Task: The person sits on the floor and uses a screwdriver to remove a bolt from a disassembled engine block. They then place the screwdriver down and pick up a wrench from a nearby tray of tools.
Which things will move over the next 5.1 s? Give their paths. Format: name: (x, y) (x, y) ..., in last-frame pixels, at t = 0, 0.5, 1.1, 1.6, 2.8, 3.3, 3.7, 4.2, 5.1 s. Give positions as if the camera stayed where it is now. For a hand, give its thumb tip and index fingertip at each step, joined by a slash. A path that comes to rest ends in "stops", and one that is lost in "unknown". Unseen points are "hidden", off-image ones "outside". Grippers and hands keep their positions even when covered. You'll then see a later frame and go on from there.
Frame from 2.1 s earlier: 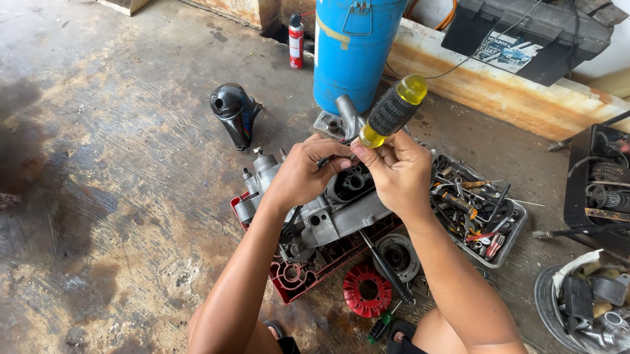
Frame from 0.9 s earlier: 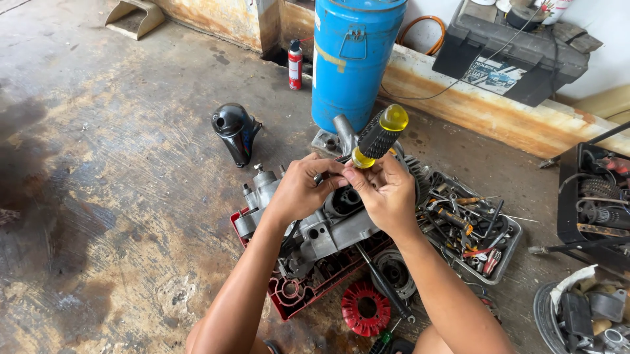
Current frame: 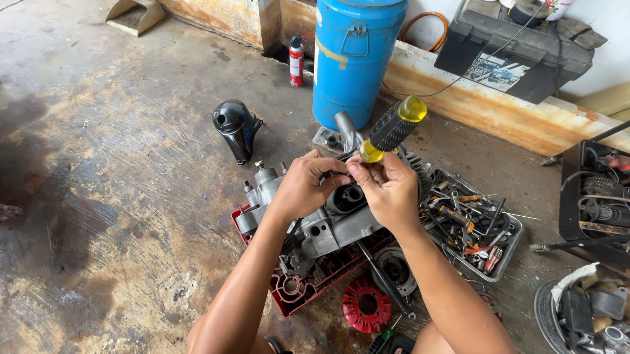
yellow and black handled screwdriver: (391, 131) (383, 136) (386, 134) (385, 135) (388, 134) (389, 133) (395, 130) (452, 127) (432, 117)
left hand: (345, 180)/(350, 173) (347, 180)/(351, 172) (351, 179)/(351, 170) (352, 178)/(353, 167) (339, 189)/(333, 176) (342, 185)/(328, 176) (343, 183)/(331, 176) (340, 184)/(333, 177) (355, 178)/(359, 151)
right hand: (352, 163)/(355, 162) (350, 165)/(354, 162) (355, 162)/(360, 159) (354, 163)/(357, 158) (355, 161)/(349, 158) (358, 160)/(349, 157) (361, 159)/(352, 156) (405, 142)/(394, 139) (389, 136)/(381, 133)

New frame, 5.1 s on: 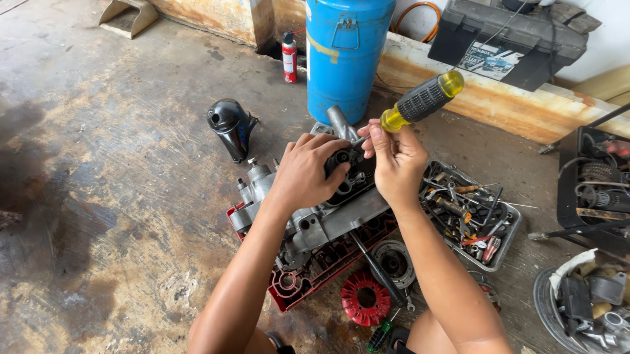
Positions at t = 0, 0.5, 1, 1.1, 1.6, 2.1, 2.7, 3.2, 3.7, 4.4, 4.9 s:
yellow and black handled screwdriver: (415, 105) (438, 119) (436, 113) (427, 100) (362, 105) (370, 97) (407, 116) (483, 183) (527, 207) (519, 214) (533, 241)
small grey carburetor cover with white float: (341, 157) (351, 143) (346, 150) (341, 153) (338, 157) (342, 154) (379, 161) (437, 243) (472, 260) (486, 266) (513, 285)
left hand: (344, 170)/(347, 143) (347, 148)/(342, 146) (351, 152)/(341, 144) (351, 153)/(341, 145) (338, 167)/(331, 148) (341, 161)/(339, 141) (371, 180)/(375, 157) (425, 238)/(414, 218) (453, 262)/(461, 248) (469, 270)/(476, 256) (500, 294)/(505, 274)
right hand: (374, 126)/(367, 124) (395, 132)/(387, 128) (395, 130)/(387, 130) (399, 130)/(388, 132) (372, 137)/(367, 145) (382, 137)/(372, 146) (399, 163)/(403, 165) (457, 252)/(471, 236) (496, 263)/(502, 248) (506, 266)/(513, 252) (535, 295)/(539, 275)

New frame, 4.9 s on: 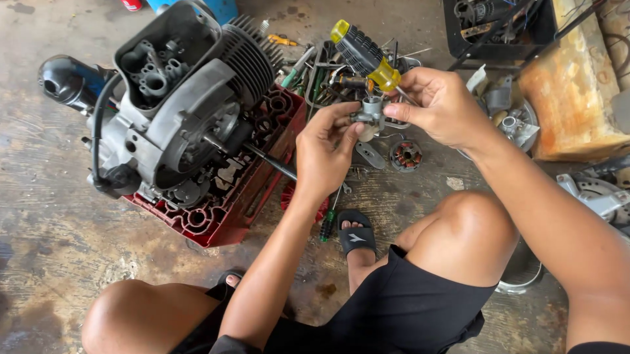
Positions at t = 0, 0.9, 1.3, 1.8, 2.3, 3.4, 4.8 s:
yellow and black handled screwdriver: (372, 63) (376, 101) (365, 113) (358, 123) (361, 120) (284, 48) (399, 155)
small grey carburetor cover with white float: (370, 116) (358, 142) (349, 145) (348, 149) (349, 147) (345, 142) (345, 142)
left hand: (360, 130)/(356, 107) (355, 137)/(356, 130) (345, 141)/(344, 138) (342, 146)/(341, 145) (342, 146)/(339, 145) (322, 209)/(312, 203) (367, 179)/(364, 171)
right hand: (391, 116)/(389, 96) (381, 121)/(383, 121) (366, 131)/(367, 136) (362, 138)/(365, 141) (366, 135)/(367, 137) (309, 65)/(300, 80) (394, 155)/(398, 166)

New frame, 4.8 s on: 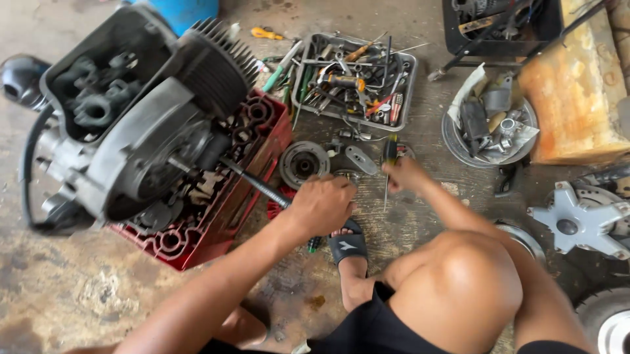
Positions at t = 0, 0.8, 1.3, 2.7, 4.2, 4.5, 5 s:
yellow and black handled screwdriver: (390, 165) (386, 190) stops
left hand: (352, 206)/(349, 195) (361, 187)/(359, 170) (318, 132)/(320, 103) (310, 130)/(306, 97) (308, 141)/(309, 109) stops
right hand: (384, 166)/(388, 177) (391, 162)/(400, 166) (375, 55)/(373, 55) (347, 117)/(345, 99) (349, 111)/(348, 97) (352, 102)/(351, 93) (366, 105)/(366, 96)

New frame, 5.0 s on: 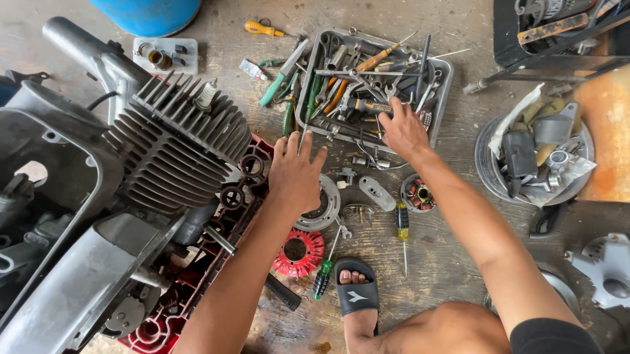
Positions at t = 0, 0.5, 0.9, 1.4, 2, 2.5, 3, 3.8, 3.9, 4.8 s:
black Y-shaped socket wrench: hidden hidden hidden hidden hidden hidden hidden (410, 99) (414, 96) (413, 118)
right hand: (389, 130)/(390, 121) (380, 128)/(379, 114) (403, 117)/(405, 97) (392, 117)/(394, 112) (381, 115)/(383, 121) (369, 112)/(382, 115) (384, 104)/(392, 110) (400, 95)/(407, 102) (406, 93)/(412, 95) (442, 93)/(430, 95)

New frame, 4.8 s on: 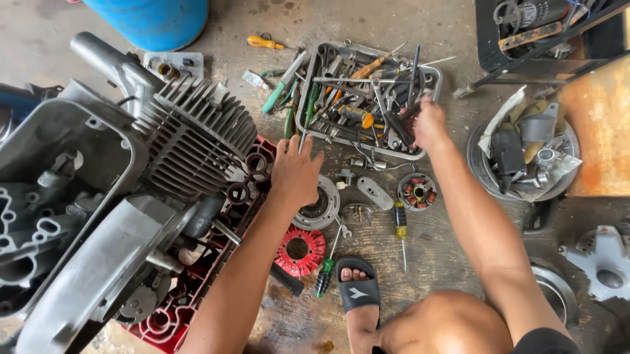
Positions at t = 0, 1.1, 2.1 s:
black Y-shaped socket wrench: (403, 120) (132, 286) outside
left hand: (309, 181)/(319, 154) (122, 339)/(106, 289) outside
right hand: (429, 95)/(418, 98) (142, 305)/(87, 240) outside

